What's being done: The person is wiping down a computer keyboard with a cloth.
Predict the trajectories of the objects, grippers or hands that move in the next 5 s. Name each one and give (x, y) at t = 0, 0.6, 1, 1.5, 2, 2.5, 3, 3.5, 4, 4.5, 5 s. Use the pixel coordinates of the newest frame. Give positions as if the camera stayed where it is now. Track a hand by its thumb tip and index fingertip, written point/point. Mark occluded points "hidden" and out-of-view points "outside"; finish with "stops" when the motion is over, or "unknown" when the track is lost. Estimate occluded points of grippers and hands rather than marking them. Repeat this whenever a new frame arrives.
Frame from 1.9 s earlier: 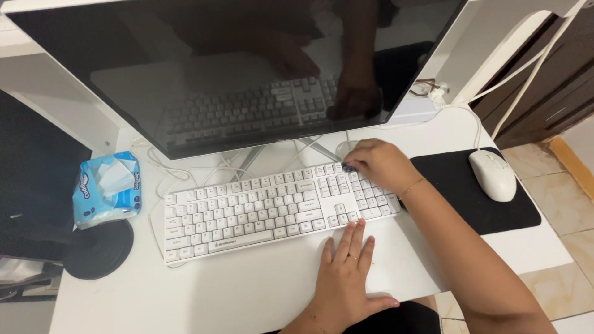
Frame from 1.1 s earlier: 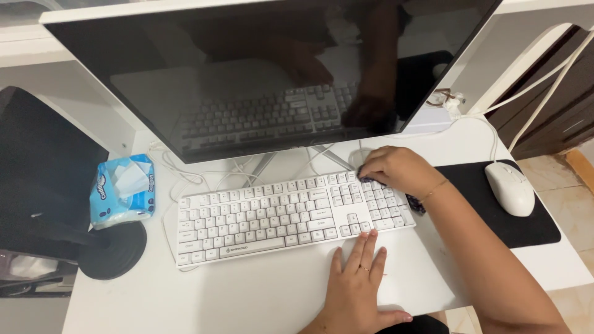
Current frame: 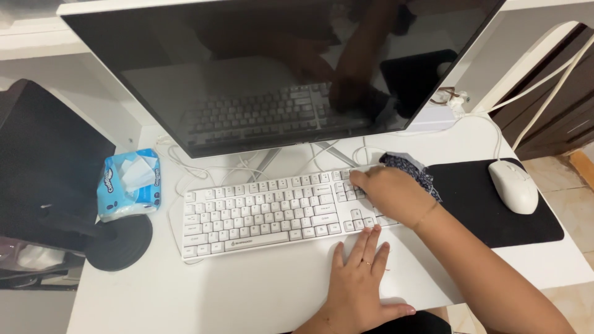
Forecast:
dark blue patterned cloth: (410, 172) (416, 175) (401, 170) (373, 176) (372, 184) (509, 271) (403, 210) (396, 211) (396, 229) (385, 227) (432, 259)
left hand: (415, 309)/(387, 246) (419, 310)/(388, 246) (419, 311)/(387, 246) (416, 308)/(386, 247) (415, 308)/(386, 248) (416, 311)/(386, 249) (411, 306)/(382, 250) (411, 308)/(384, 250) (379, 294)/(364, 253) (339, 265)/(326, 224) (365, 287)/(363, 244)
right hand: (370, 191)/(358, 181) (370, 180)/(361, 163) (353, 186)/(340, 172) (348, 220)/(334, 204) (360, 223)/(344, 207) (564, 220)/(537, 225) (396, 249)/(378, 219) (388, 249)/(371, 210) (409, 219)/(401, 213) (347, 257)/(346, 246) (460, 245)/(462, 207)

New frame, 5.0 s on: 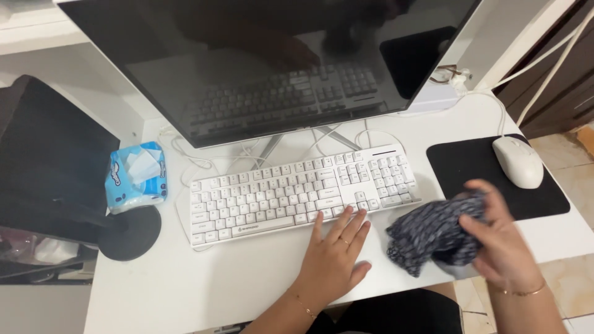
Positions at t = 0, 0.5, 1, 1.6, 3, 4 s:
dark blue patterned cloth: (436, 234) (424, 190) (407, 188) (437, 193) (399, 175) (434, 244)
left hand: (370, 265)/(368, 223) (383, 260)/(357, 215) (383, 259)/(356, 213) (382, 259)/(356, 213) (384, 263)/(358, 217) (383, 267)/(357, 220)
right hand: (464, 219)/(466, 181) (390, 199)/(372, 176) (413, 217)/(397, 200) (435, 147)/(429, 143) (394, 160)/(384, 158) (433, 221)/(429, 208)

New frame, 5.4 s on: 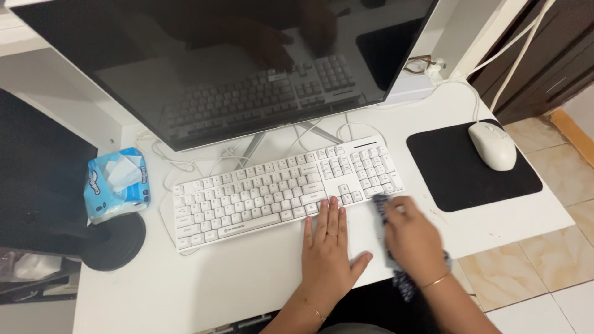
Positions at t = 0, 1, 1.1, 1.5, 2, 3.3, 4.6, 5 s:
dark blue patterned cloth: (394, 255) (338, 213) (331, 206) (323, 197) (325, 196) (350, 191) (313, 162) (303, 164)
left hand: (372, 253)/(342, 208) (244, 221)/(211, 185) (261, 228)/(231, 180) (275, 228)/(248, 180) stops
right hand: (391, 224)/(384, 209) (338, 210)/(331, 196) (330, 198)/(324, 184) (324, 194)/(319, 181) (323, 182)/(316, 169) (347, 175)/(343, 161) (320, 175)/(312, 163) (313, 179)/(303, 168)

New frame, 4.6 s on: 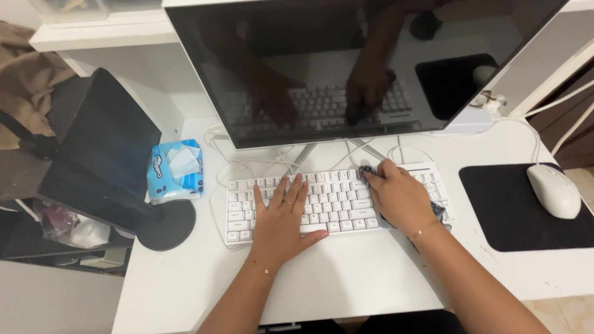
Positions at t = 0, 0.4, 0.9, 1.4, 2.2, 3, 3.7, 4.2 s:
dark blue patterned cloth: (369, 176) (360, 176) (358, 178) (351, 176) (342, 177) (386, 227) (377, 206) (372, 207)
right hand: (375, 190)/(367, 178) (369, 192)/(358, 180) (366, 194)/(356, 184) (360, 192)/(349, 181) (351, 191)/(339, 180) (385, 207)/(374, 191) (382, 214)/(372, 199) (380, 228)/(368, 212)

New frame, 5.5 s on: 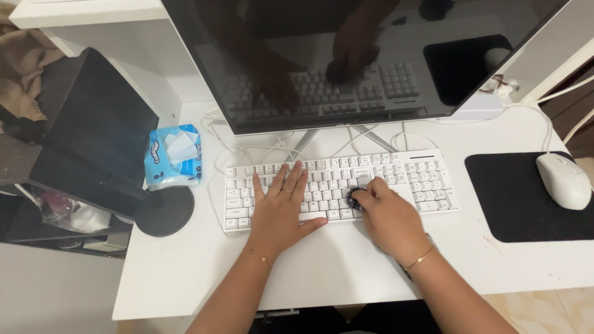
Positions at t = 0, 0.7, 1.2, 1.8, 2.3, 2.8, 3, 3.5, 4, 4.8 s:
dark blue patterned cloth: (357, 199) (358, 210) (357, 215) (352, 200) (354, 198) (360, 192) (361, 199) (357, 193) (354, 190) (351, 189)
right hand: (369, 210)/(358, 198) (366, 229)/(356, 211) (368, 238)/(356, 218) (365, 217)/(352, 205) (367, 213)/(355, 199) (368, 201)/(362, 189) (369, 206)/(361, 195) (358, 188)/(352, 180) (357, 189)/(348, 176) (362, 205)/(352, 192)

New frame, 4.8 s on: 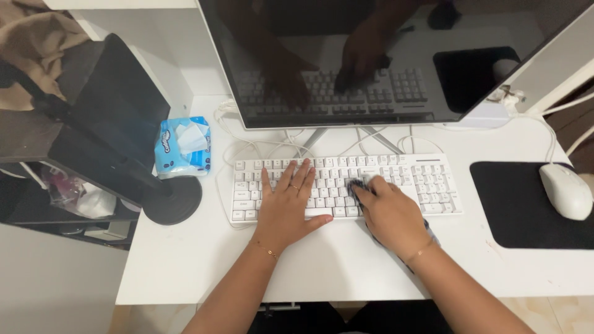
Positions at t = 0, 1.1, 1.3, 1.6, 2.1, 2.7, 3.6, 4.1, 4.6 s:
dark blue patterned cloth: (357, 189) (357, 200) (354, 202) (348, 206) (339, 204) (334, 201) (329, 188) (346, 197) (345, 203)
right hand: (368, 205)/(358, 192) (371, 218)/(357, 207) (366, 222)/(353, 209) (362, 226)/(346, 214) (352, 221)/(338, 210) (344, 218)/(332, 208) (339, 203)/(328, 193) (344, 182)/(336, 170) (337, 182)/(325, 169)

